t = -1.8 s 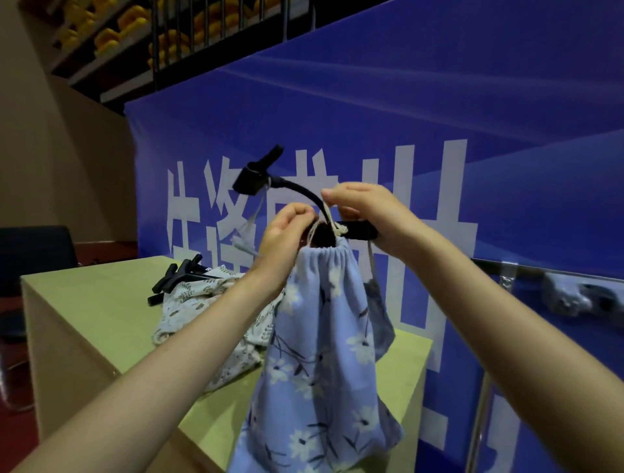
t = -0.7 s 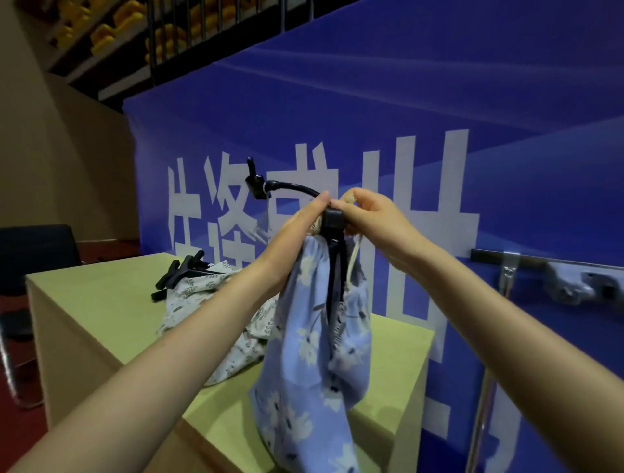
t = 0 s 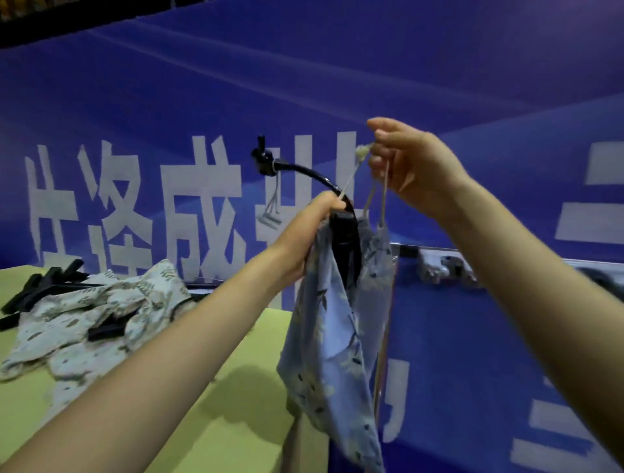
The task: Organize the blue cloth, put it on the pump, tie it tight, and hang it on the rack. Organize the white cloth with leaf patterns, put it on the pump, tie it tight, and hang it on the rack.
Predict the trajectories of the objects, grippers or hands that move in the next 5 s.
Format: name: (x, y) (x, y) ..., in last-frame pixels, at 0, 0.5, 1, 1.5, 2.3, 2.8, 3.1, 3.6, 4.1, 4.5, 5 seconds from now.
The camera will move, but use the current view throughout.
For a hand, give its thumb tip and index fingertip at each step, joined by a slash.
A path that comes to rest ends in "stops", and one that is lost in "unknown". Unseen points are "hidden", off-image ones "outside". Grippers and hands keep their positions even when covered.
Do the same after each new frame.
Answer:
blue floral drawstring bag: (336, 332) (437, 360) (439, 360) (461, 389) (391, 366) stops
black hand pump with hose: (344, 234) (416, 306) (417, 322) (436, 334) (420, 333) stops
white leaf-patterned drawstring bag: (156, 297) (156, 297) (156, 297) (156, 297) (156, 297) (163, 304) (148, 276) (174, 235) (217, 290) (223, 326) (198, 340)
left hand: (350, 206)/(347, 218) (411, 273)/(408, 295) (417, 286)/(423, 297) (412, 306)/(412, 315) (127, 356)/(140, 355) (121, 312)/(125, 316) (118, 316)/(129, 325) (140, 198)/(172, 217) (172, 221)/(215, 229) (198, 254)/(212, 259) (152, 275)/(172, 281)
right hand: (372, 141)/(365, 127) (428, 241)/(417, 238) (437, 269)/(431, 273) (438, 296)/(433, 292) (221, 348)/(212, 363) (150, 297)/(166, 305) (156, 249)/(152, 256) (179, 196)/(174, 207) (201, 260)/(207, 243) (207, 252)/(203, 267) (236, 301)/(226, 307)

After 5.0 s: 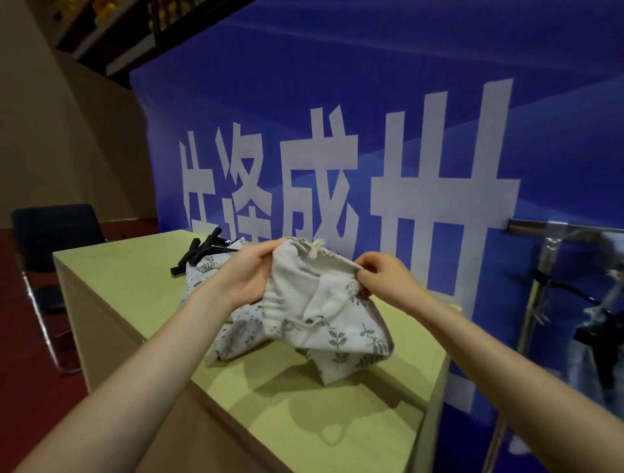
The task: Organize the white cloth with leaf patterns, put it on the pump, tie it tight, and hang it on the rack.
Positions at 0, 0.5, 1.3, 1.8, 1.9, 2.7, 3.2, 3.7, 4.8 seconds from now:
white leaf-patterned drawstring bag: (324, 307) (325, 301) (266, 268) (296, 312) (292, 311) (291, 320) (294, 317) (293, 311) (273, 338)
left hand: (292, 242)/(308, 249) (254, 245)/(256, 254) (251, 196)/(265, 211) (308, 259)/(309, 264) (300, 265)/(303, 268) (293, 278)/(295, 278) (297, 272)/(303, 277) (270, 270)/(277, 272) (214, 304)/(216, 302)
right hand: (363, 274)/(353, 279) (354, 241)/(342, 246) (333, 209)/(332, 228) (386, 303)/(378, 305) (379, 301)/(377, 306) (370, 300)/(372, 304) (345, 269)/(347, 272) (352, 254)/(345, 255) (284, 340)/(283, 339)

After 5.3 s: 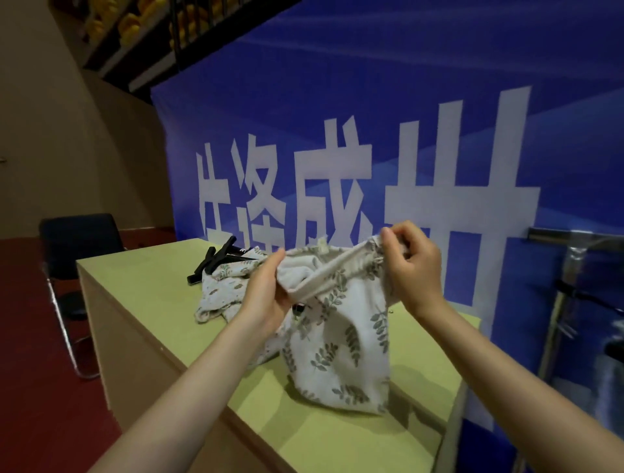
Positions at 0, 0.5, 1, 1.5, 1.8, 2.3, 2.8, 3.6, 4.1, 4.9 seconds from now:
white leaf-patterned drawstring bag: (336, 327) (354, 375) (291, 367) (267, 346) (259, 349) (252, 350) (250, 348) (252, 350) (250, 338) (282, 361)
black hand pump with hose and white logo: (317, 266) (317, 266) (317, 266) (317, 266) (317, 266) (311, 269) (306, 267) (289, 249) (289, 198) (363, 237)
left hand: (285, 251)/(299, 257) (319, 315)/(329, 329) (256, 300)/(264, 314) (193, 293)/(208, 299) (213, 298)/(219, 307) (223, 293)/(229, 303) (223, 293)/(228, 303) (224, 295)/(229, 306) (218, 283)/(222, 293) (329, 215)/(334, 229)
right hand: (381, 229)/(381, 249) (378, 323)/(388, 334) (347, 311)/(344, 321) (302, 272)/(301, 279) (280, 280)/(282, 286) (313, 271)/(314, 268) (314, 267)/(325, 268) (306, 256)/(314, 261) (308, 212)/(310, 220) (436, 244)/(431, 242)

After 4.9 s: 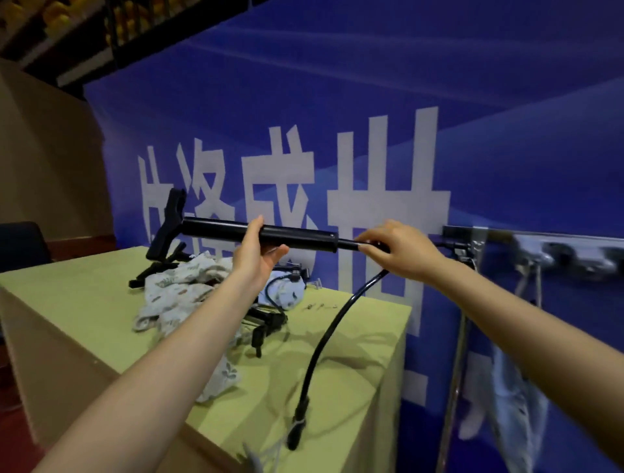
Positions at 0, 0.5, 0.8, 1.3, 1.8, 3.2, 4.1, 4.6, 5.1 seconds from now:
black hand pump with hose and white logo: (302, 238) (296, 258) (287, 263) (283, 267) (282, 266) (313, 301) (283, 322) (287, 338) (285, 337)
left hand: (266, 218)/(271, 231) (253, 240)/(261, 250) (244, 244)/(252, 252) (258, 247)/(263, 257) (292, 253)/(295, 264) (309, 257)/(313, 272) (289, 269)/(305, 279) (301, 273)/(316, 293) (308, 272)/(311, 295)
right hand: (360, 242)/(358, 241) (436, 255)/(424, 269) (430, 261)/(423, 277) (411, 270)/(399, 279) (389, 268)/(377, 277) (366, 257)/(356, 250) (342, 217)/(340, 222) (318, 213)/(326, 228) (321, 217)/(329, 231)

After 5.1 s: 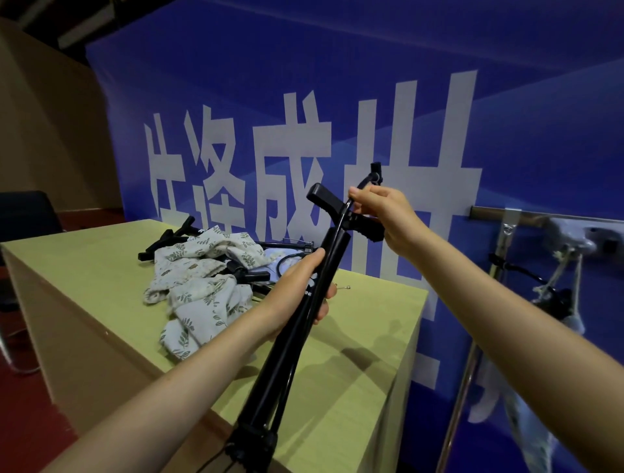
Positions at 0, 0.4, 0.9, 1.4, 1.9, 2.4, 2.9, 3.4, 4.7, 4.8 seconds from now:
black hand pump with hose and white logo: (302, 317) (294, 327) (288, 330) (288, 340) (293, 335) (312, 237) (358, 215) (339, 234) (342, 267) (345, 267)
left hand: (329, 250)/(331, 274) (327, 256)/(332, 277) (330, 269)/(330, 286) (327, 269)/(331, 288) (303, 268)/(309, 250) (223, 252)/(238, 264) (265, 226)/(293, 250) (290, 256)/(301, 275) (242, 324)/(220, 352) (230, 301)/(218, 338)
right hand: (345, 190)/(353, 206) (346, 191)/(351, 206) (335, 215)/(330, 230) (337, 228)/(339, 246) (302, 262)/(301, 272) (353, 193)/(340, 210) (402, 183)/(389, 197) (353, 202)/(342, 218) (300, 285)/(306, 290) (302, 286)/(309, 292)

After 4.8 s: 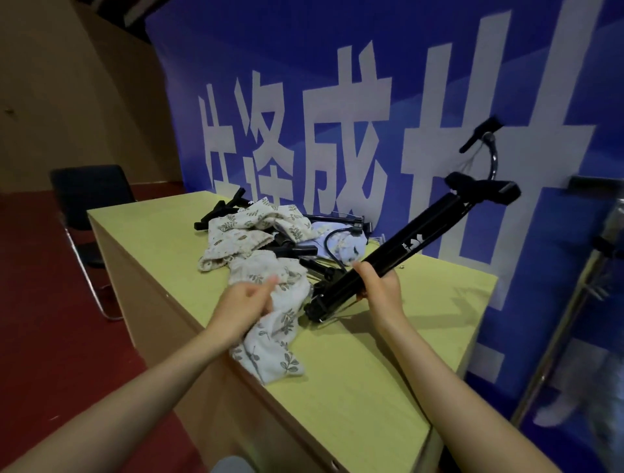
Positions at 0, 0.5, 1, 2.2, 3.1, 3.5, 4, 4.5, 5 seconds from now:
white leaf-patterned drawstring bag: (271, 314) (264, 315) (270, 274) (356, 271) (382, 285) (379, 293) (360, 302) (348, 292) (347, 290)
black hand pump with hose and white logo: (402, 246) (404, 254) (441, 239) (515, 159) (464, 147) (439, 171) (410, 218) (387, 212) (376, 215)
left hand: (277, 275)/(265, 311) (250, 284)/(249, 286) (283, 189)/(288, 192) (386, 158)/(403, 157) (373, 207)/(364, 254) (344, 194)/(352, 197) (317, 155)/(325, 157) (299, 140)/(290, 93) (289, 128)/(284, 73)
right hand: (353, 264)/(360, 270) (353, 267)/(357, 274) (387, 245)/(386, 251) (392, 202)/(403, 207) (393, 177)/(405, 199) (399, 211)/(413, 207) (389, 178)/(399, 170) (378, 167)/(380, 146) (362, 175)/(367, 147)

